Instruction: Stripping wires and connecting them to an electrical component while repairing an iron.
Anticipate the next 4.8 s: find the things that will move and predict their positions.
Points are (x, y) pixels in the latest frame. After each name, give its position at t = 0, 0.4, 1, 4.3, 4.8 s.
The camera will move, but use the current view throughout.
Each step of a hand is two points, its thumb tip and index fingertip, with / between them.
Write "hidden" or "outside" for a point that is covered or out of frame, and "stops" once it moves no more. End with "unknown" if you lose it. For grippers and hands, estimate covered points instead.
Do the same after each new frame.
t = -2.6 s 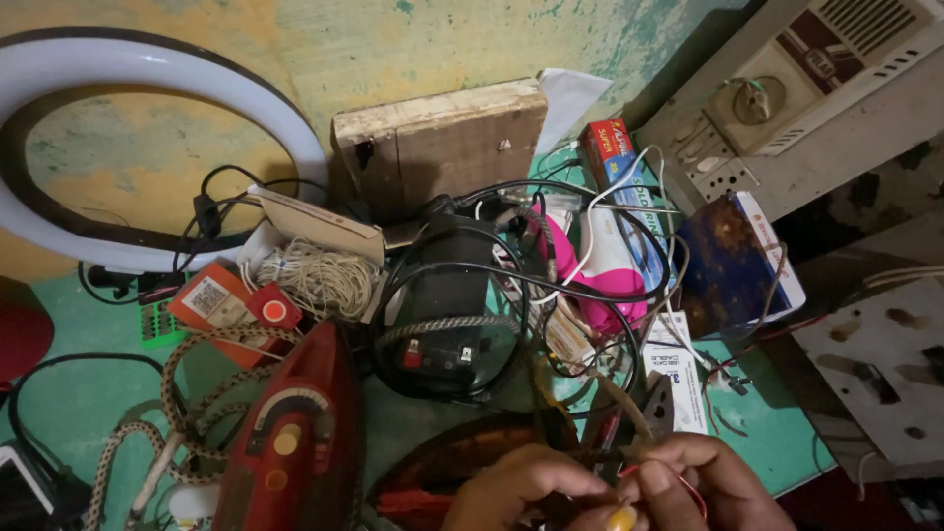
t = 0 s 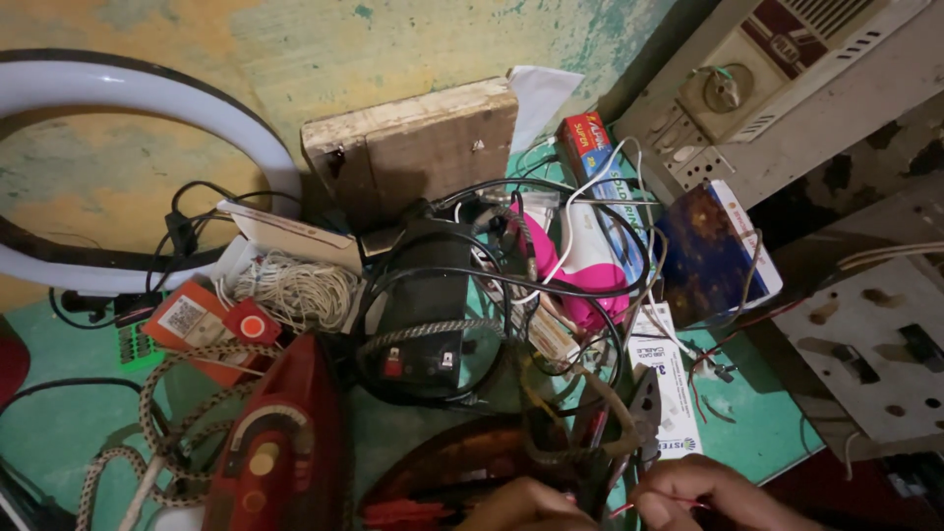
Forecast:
thin red and black wire: (627, 507) (660, 503) (663, 518) hidden (661, 506)
right hand: (653, 490)/(655, 486) (690, 502)/(697, 492) (691, 495)/(666, 467) (644, 506)/(658, 508) (646, 520)/(646, 509)

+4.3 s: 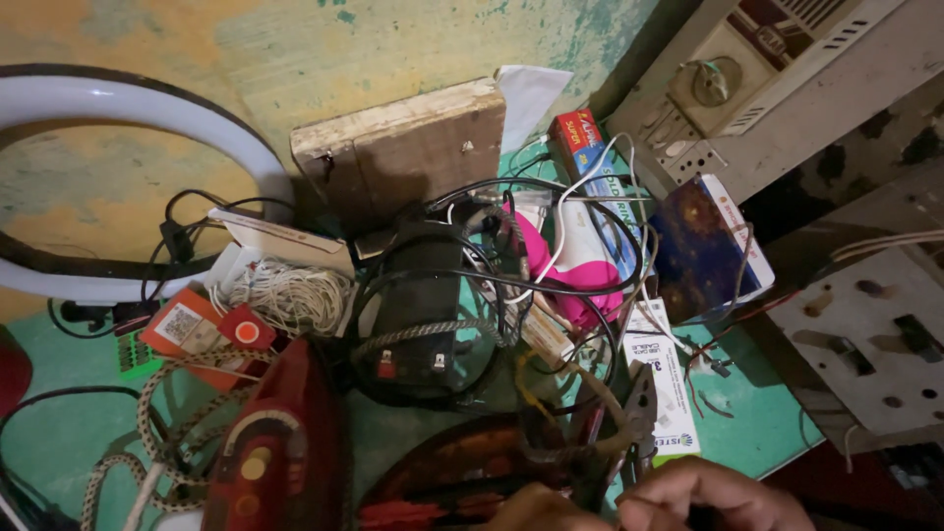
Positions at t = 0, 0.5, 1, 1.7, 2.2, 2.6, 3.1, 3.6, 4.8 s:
thin red and black wire: hidden (651, 502) (660, 517) (776, 475) (770, 413) (753, 414) (775, 424) (772, 507) (713, 528)
yellow-handled screwdriver: hidden hidden outside (521, 527) (466, 497) (428, 478) (483, 472) outside outside
right hand: (636, 503)/(651, 504) (636, 517)/(637, 505) (632, 525)/(636, 519) (887, 432)/(865, 433) (852, 395)/(829, 404) (799, 419)/(804, 428) (821, 404)/(803, 413) (751, 511)/(743, 498) outside/(676, 521)

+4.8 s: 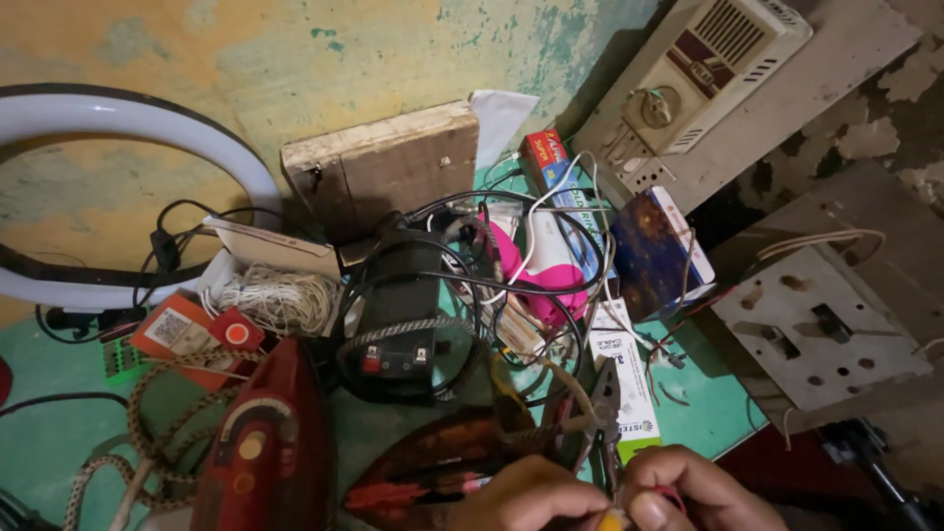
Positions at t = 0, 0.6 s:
left hand: (602, 522)/(591, 503) outside

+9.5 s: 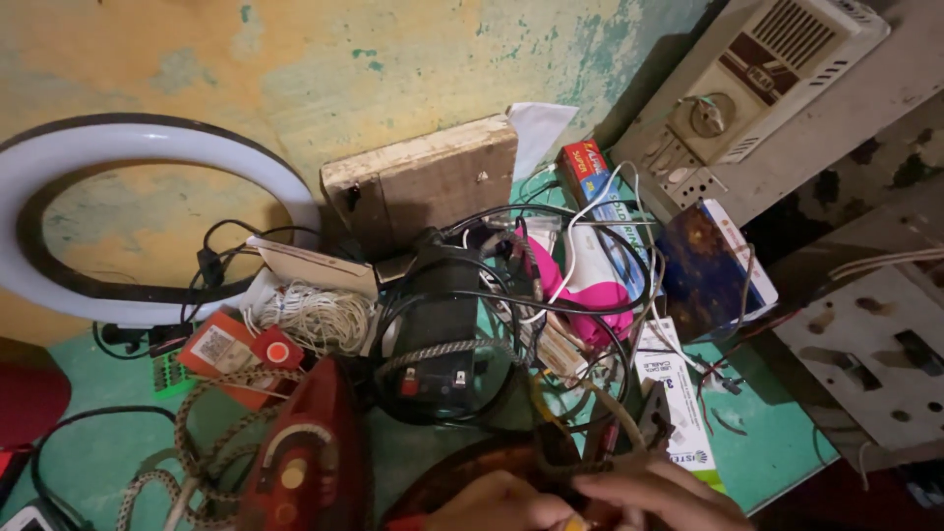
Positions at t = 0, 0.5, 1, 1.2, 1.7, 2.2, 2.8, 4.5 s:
right hand: (609, 524)/(598, 477) (617, 530)/(590, 512) outside outside outside/(580, 522) outside (594, 518)/(591, 494) (636, 522)/(644, 523)

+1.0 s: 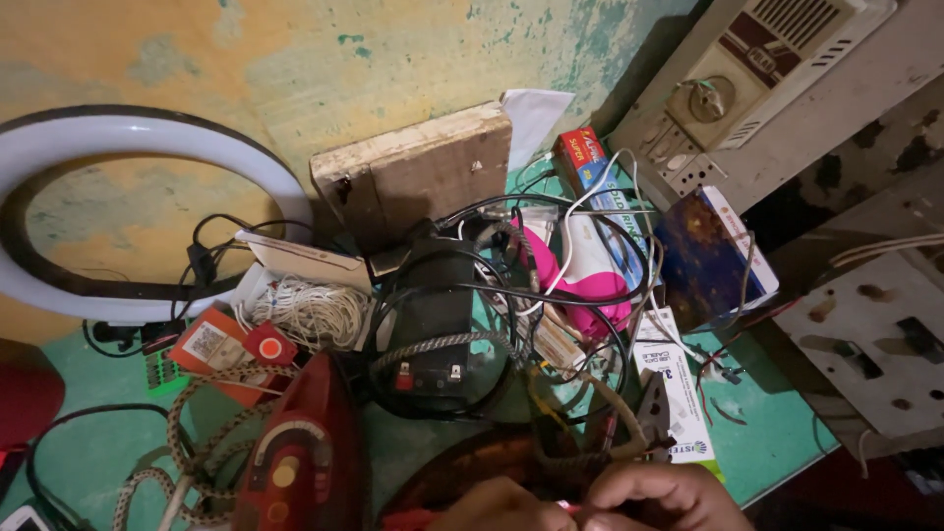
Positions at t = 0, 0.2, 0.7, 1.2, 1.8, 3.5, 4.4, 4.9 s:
thin red and black wire: hidden hidden hidden hidden (590, 501) hidden (634, 487) (614, 516)
small metal iron thermostat: hidden hidden hidden hidden (563, 513) hidden (581, 510) (590, 519)
left hand: outside outside (559, 523)/(552, 522) (554, 530)/(551, 519) (555, 516)/(557, 489) unknown
right hand: (598, 523)/(595, 523) (594, 527)/(590, 520) (580, 527)/(581, 503) (570, 522)/(588, 520) (595, 499)/(592, 476) (637, 502)/(645, 503) (669, 481)/(651, 453) (622, 499)/(621, 483)

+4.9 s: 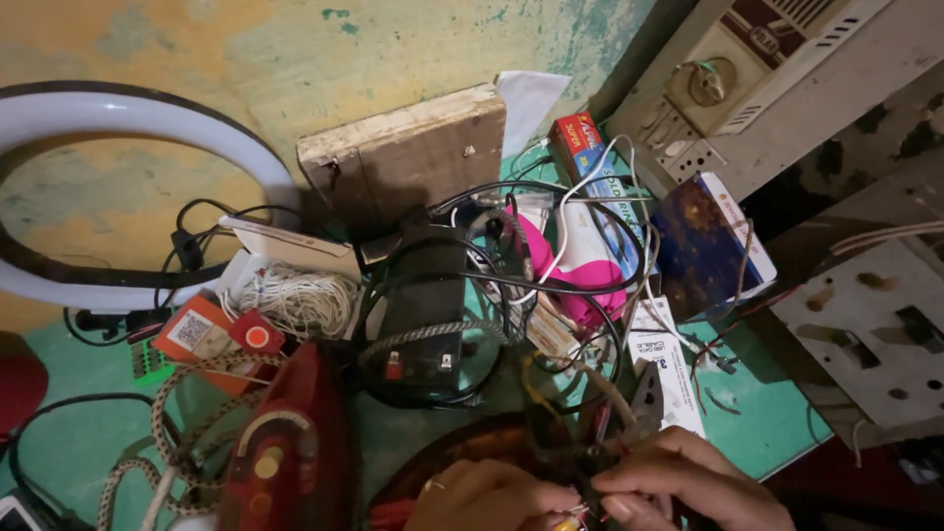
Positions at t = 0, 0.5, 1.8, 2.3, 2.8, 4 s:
thin red and black wire: (605, 509) hidden (584, 517) (596, 508) hidden hidden
right hand: (613, 493)/(612, 476) (607, 508)/(601, 489) (599, 522)/(601, 500) (600, 486)/(602, 471) (604, 501)/(614, 484) (607, 523)/(603, 501)

